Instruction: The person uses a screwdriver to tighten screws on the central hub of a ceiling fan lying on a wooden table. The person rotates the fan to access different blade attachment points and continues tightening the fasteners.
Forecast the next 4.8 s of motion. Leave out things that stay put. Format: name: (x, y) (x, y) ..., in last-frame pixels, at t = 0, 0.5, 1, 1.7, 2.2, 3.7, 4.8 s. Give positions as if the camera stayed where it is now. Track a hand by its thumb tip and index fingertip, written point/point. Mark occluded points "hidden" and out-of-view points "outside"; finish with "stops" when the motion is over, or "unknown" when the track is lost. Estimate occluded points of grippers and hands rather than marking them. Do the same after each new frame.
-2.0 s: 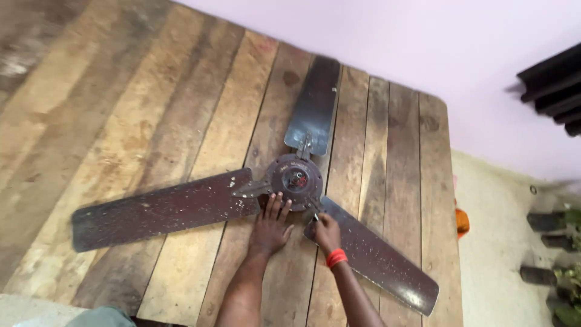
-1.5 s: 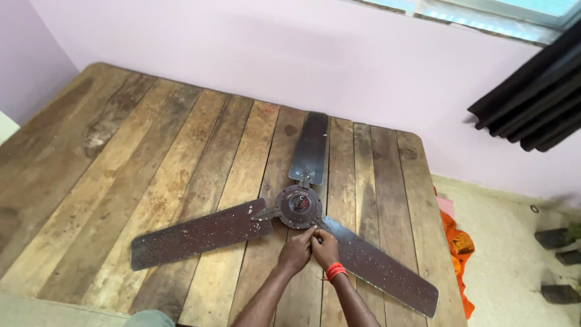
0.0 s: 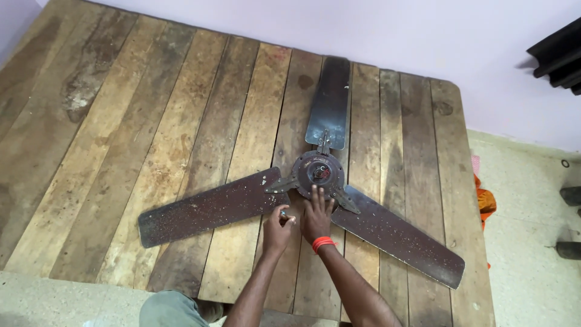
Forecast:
small screwdriver: (285, 216) (278, 197) (279, 189) (286, 189) stops
left hand: (292, 219)/(288, 208) (284, 195)/(282, 192) (284, 185)/(282, 181) (289, 189)/(289, 180) (287, 188)/(289, 179) (287, 189)/(293, 176) (294, 190)/(290, 184)
right hand: (301, 216)/(305, 202) (289, 215)/(294, 208) (290, 225)/(295, 214) stops

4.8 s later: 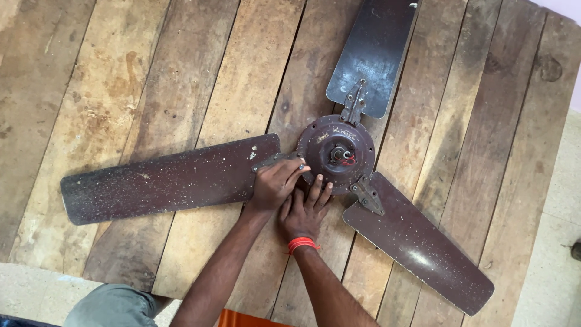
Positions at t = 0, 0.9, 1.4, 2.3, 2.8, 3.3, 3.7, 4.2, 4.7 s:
small screwdriver: (300, 167) (304, 172) (301, 171) (290, 153) (296, 156) (294, 154) (302, 152) stops
left hand: (306, 169)/(302, 161) (311, 175)/(307, 168) (293, 174)/(305, 163) (292, 147)/(293, 137) (293, 155)/(310, 144) (296, 152)/(303, 142) (313, 155)/(319, 140) (300, 153)/(311, 140) (307, 153)/(303, 143)

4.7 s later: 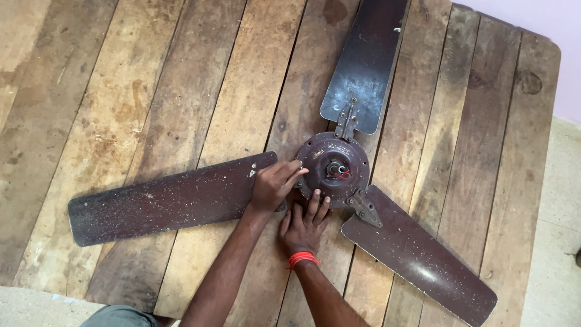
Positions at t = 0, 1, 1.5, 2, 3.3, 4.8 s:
left hand: (305, 171)/(301, 162) (291, 172)/(304, 153) (302, 174)/(304, 158) (291, 165)/(294, 144) (288, 169)/(291, 161) (299, 172)/(299, 158)

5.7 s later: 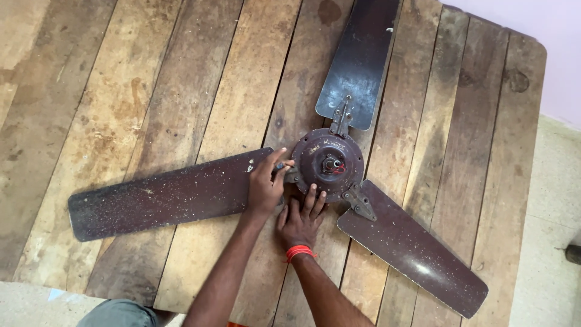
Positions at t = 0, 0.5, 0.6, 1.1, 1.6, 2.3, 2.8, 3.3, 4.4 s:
small screwdriver: (281, 166) (288, 172) (288, 173) (296, 176) (293, 177) (295, 178) (294, 176) (302, 182) (284, 204)
left hand: (286, 167)/(286, 149) (298, 176)/(290, 169) (298, 176)/(290, 169) (294, 178)/(301, 167) (305, 184)/(304, 171) (296, 180)/(303, 168) (290, 180)/(301, 161) (299, 182)/(301, 169) (284, 208)/(288, 189)
right hand: (286, 208)/(293, 197) (286, 209)/(294, 195) (286, 209)/(294, 195) (286, 209)/(294, 193) (283, 210)/(299, 187) (285, 209)/(297, 192) (286, 209)/(295, 191) (283, 210)/(298, 187) (287, 208)/(295, 194)

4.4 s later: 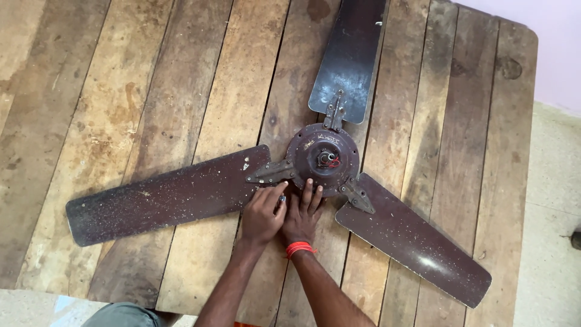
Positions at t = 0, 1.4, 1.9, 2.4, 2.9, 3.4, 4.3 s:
small screwdriver: (282, 197) (347, 193) (374, 178) (380, 180) (360, 181) (358, 186) (350, 183)
left hand: (283, 202)/(286, 182) (331, 192)/(292, 162) (335, 195)/(293, 163) stops
right hand: (287, 203)/(294, 189) (345, 197)/(345, 194) (379, 181)/(382, 176) (376, 176)/(379, 171) (359, 181)/(365, 171) (355, 185)/(361, 179) (344, 182)/(354, 177)

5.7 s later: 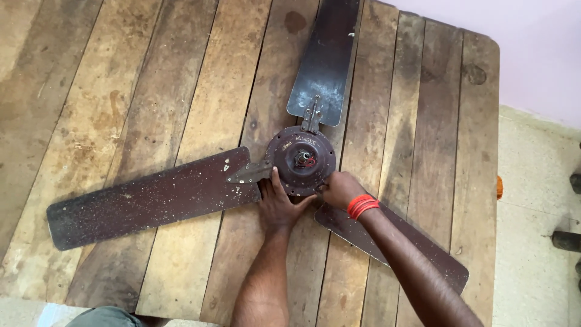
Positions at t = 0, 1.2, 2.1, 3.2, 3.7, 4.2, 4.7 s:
small screwdriver: (323, 187) (324, 187) (344, 195) (342, 177) (339, 177) (339, 179) (344, 179)
right hand: (322, 189)/(330, 190) (327, 195)/(332, 199) (340, 189)/(340, 186) (337, 179)/(347, 170) (336, 178)/(342, 168) (331, 176)/(340, 178) (338, 173)/(344, 185)

